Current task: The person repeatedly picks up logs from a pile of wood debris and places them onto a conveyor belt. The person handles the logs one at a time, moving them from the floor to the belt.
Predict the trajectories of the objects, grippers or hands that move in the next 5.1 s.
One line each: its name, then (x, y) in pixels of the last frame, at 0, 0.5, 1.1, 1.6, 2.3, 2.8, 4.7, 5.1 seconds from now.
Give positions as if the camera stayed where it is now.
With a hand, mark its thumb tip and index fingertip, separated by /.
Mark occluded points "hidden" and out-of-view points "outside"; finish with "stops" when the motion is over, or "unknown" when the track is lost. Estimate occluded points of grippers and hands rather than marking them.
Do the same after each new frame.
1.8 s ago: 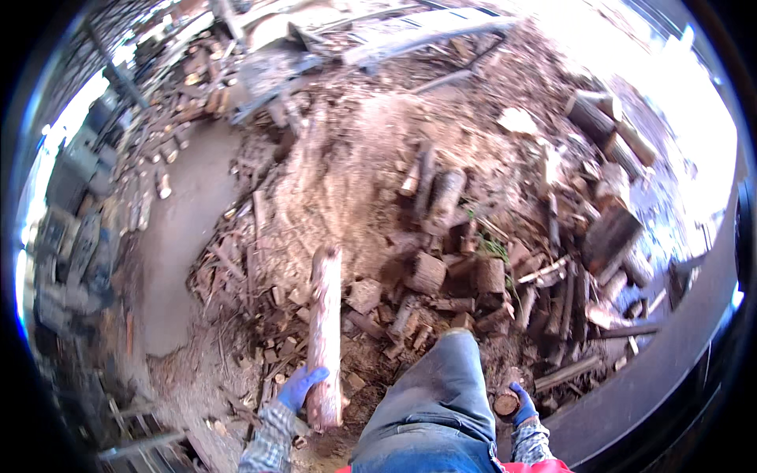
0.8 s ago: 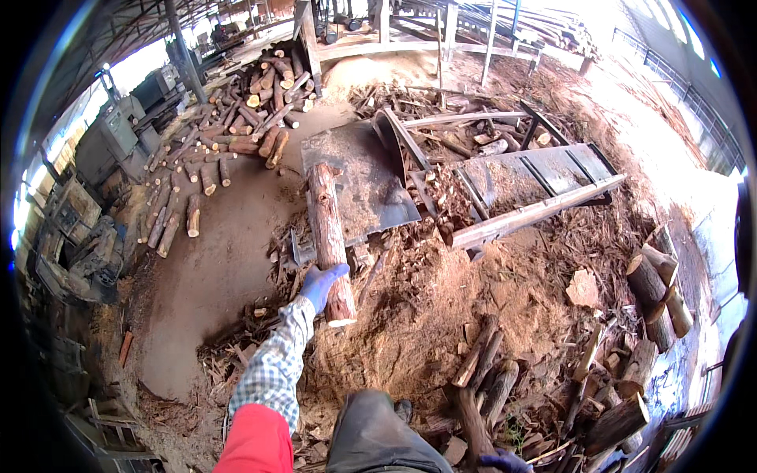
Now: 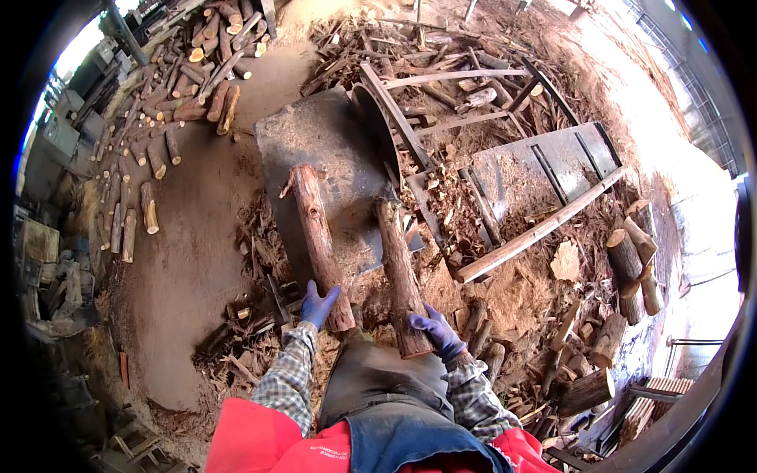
reddish log with branch stub: (321, 246) (311, 242) (374, 256) (407, 252) (406, 259) (416, 249) hidden hidden
rough brown log: (401, 277) (465, 295) hidden hidden hidden hidden hidden hidden
thick grey-brown log: (493, 359) (493, 359) (493, 359) (493, 359) (493, 359) (493, 359) (493, 359) (478, 376)
left hand: (337, 287)/(311, 281) (337, 293)/(300, 285) (405, 314)/(383, 310) (434, 291)/(430, 290) (414, 273)/(428, 278) (437, 262)/(434, 269) (360, 373)/(357, 371) (355, 385)/(350, 385)
right hand: (411, 319)/(415, 302) (497, 341)/(477, 330) (402, 345)/(413, 314) (421, 329)/(431, 315) (454, 305)/(417, 315) (454, 303)/(436, 302) (452, 418)/(468, 420) (459, 410)/(478, 405)

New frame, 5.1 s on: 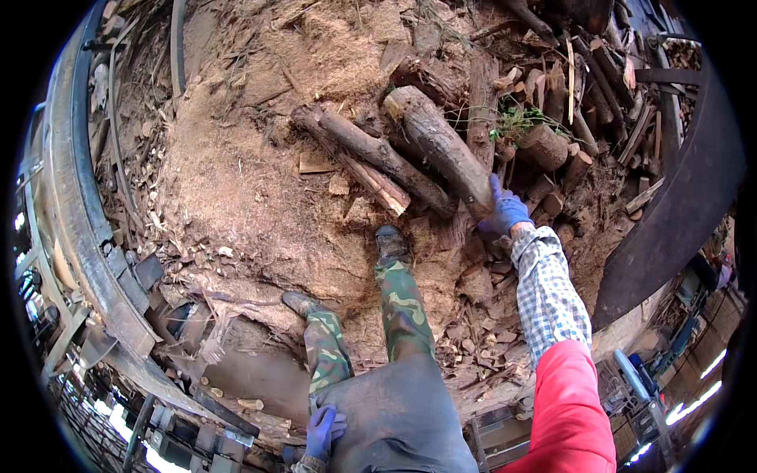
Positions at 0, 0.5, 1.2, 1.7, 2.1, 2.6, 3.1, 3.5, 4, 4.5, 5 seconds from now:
thick grey-brown log: (441, 151) (353, 220) outside outside outside (172, 447) (154, 425) (131, 387) (168, 454) (158, 430) (158, 449)
green leafy vine: hidden hidden hidden outside (156, 431) (170, 437) stops
left hand: (331, 411)/(335, 408) (368, 284)/(369, 272) (350, 376)/(384, 360) outside (187, 449)/(183, 440) (183, 429)/(181, 402) (170, 400)/(176, 367) (139, 364)/(153, 338) (166, 459)/(172, 440) (189, 437)/(181, 403) (182, 417)/(182, 379)
right hand: (482, 225)/(498, 176) (457, 228)/(479, 203) (363, 415)/(412, 391) outside (235, 438)/(230, 419) (194, 435)/(211, 414) (178, 397)/(200, 393) (133, 366)/(155, 371) (196, 427)/(144, 412) (144, 438)/(132, 407) (187, 405)/(204, 396)

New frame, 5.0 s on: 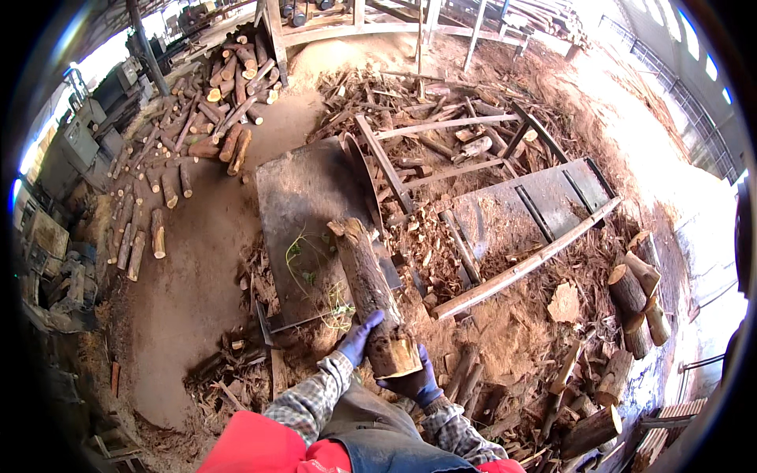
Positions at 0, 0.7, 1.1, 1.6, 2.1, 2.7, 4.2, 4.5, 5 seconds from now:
thick grey-brown log: (373, 298) (378, 251) (384, 302) (382, 284) (395, 343) (206, 104) hidden hidden hidden
flaky reddish log with pointed branch: hidden hidden hidden hidden hidden hidden (488, 444) (481, 465) (424, 350)
left hand: (374, 319)/(380, 313) (389, 249)/(385, 259) (374, 298)/(389, 298) (372, 279)/(380, 271) (363, 326)/(388, 326) (165, 150)/(181, 138) (349, 419)/(348, 417) (432, 448)/(416, 459) (428, 401)/(436, 383)
right hand: (419, 347)/(390, 342) (416, 285)/(400, 291) (427, 358)/(392, 359) (423, 337)/(394, 330) (444, 389)/(420, 382) (267, 158)/(254, 160) (484, 450)/(471, 448) outside (439, 461)/(442, 431)

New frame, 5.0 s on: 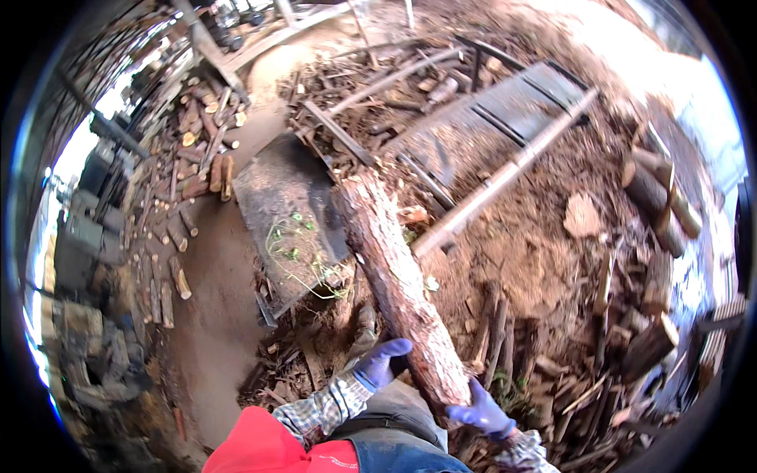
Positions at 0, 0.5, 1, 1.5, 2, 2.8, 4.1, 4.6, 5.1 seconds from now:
flaky reddish log with pointed branch: (400, 290) (366, 242) (346, 225) (279, 250) (349, 271) (330, 197) (391, 295) (238, 186) hidden
left hand: (409, 342)/(424, 323) (395, 272)/(392, 280) (330, 233)/(361, 244) (257, 249)/(278, 224) (361, 294)/(374, 289) (336, 218)/(349, 215) (389, 292)/(400, 290) (212, 199)/(221, 191) (320, 357)/(322, 354)
right hand: (446, 411)/(451, 376) (393, 288)/(396, 289) (369, 273)/(384, 267) (386, 287)/(403, 246) (376, 318)/(389, 297) (351, 243)/(363, 237) (440, 334)/(429, 338) (287, 214)/(278, 219) (398, 361)/(409, 367)

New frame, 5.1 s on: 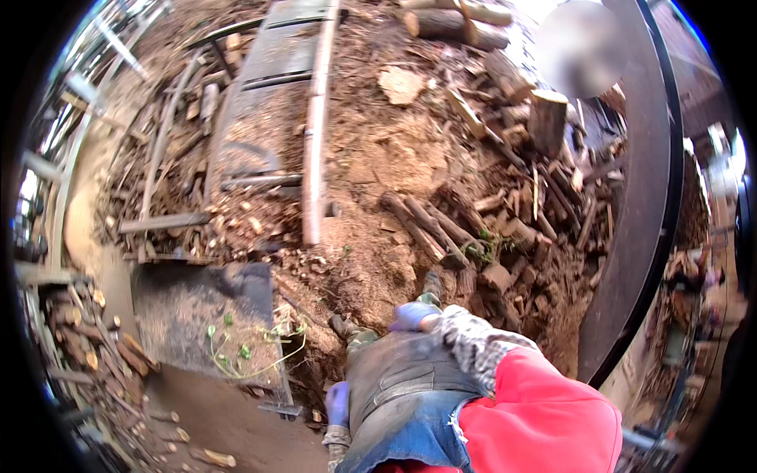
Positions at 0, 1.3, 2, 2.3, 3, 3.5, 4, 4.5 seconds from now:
log with torn peeling bark: (413, 228) (401, 220) (349, 243) (300, 314) (257, 268) (241, 299) (275, 287) (236, 292)
left hand: (344, 386)/(342, 382) (381, 372)/(382, 374) (417, 295)/(412, 283) (348, 303)/(354, 303) (286, 255)/(297, 256) (257, 295)/(274, 280) (290, 285)/(295, 275) (254, 291)/(264, 274)
right hand: (391, 327)/(402, 320) (397, 264)/(413, 258) (437, 327)/(443, 296) (381, 340)/(368, 302) (313, 286)/(311, 250) (319, 324)/(284, 290) (340, 300)/(337, 271) (299, 298)/(292, 268)

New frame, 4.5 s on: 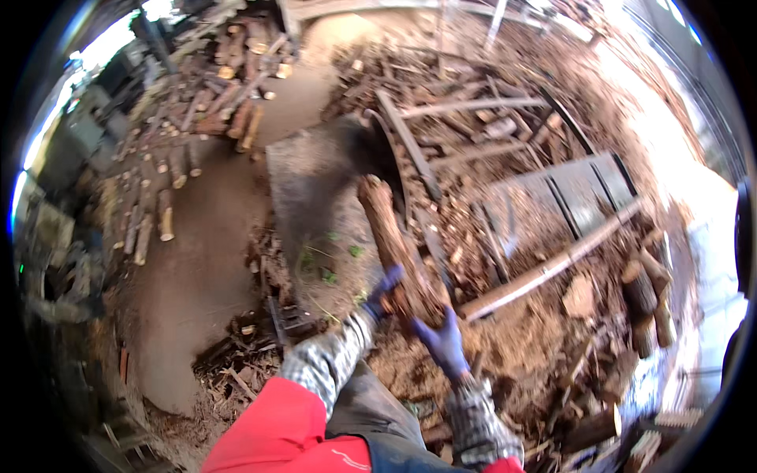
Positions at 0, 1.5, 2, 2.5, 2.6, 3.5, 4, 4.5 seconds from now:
slim log with a knot: hidden (470, 389) (499, 416) (409, 300) (396, 289) (414, 250) (411, 269) (418, 249)
left hand: (408, 274)/(423, 277) (368, 419)/(361, 419) (428, 442)/(422, 433) (403, 334)/(410, 340) (395, 309)/(411, 319) (434, 290)/(425, 303) (417, 308)/(420, 304) (424, 293)/(430, 280)
right hand: (424, 324)/(443, 307) (451, 409)/(462, 408) (463, 438)/(461, 429) (401, 393)/(404, 375) (379, 386)/(378, 365) (429, 313)/(429, 310) (435, 323)/(414, 321) (447, 298)/(435, 298)

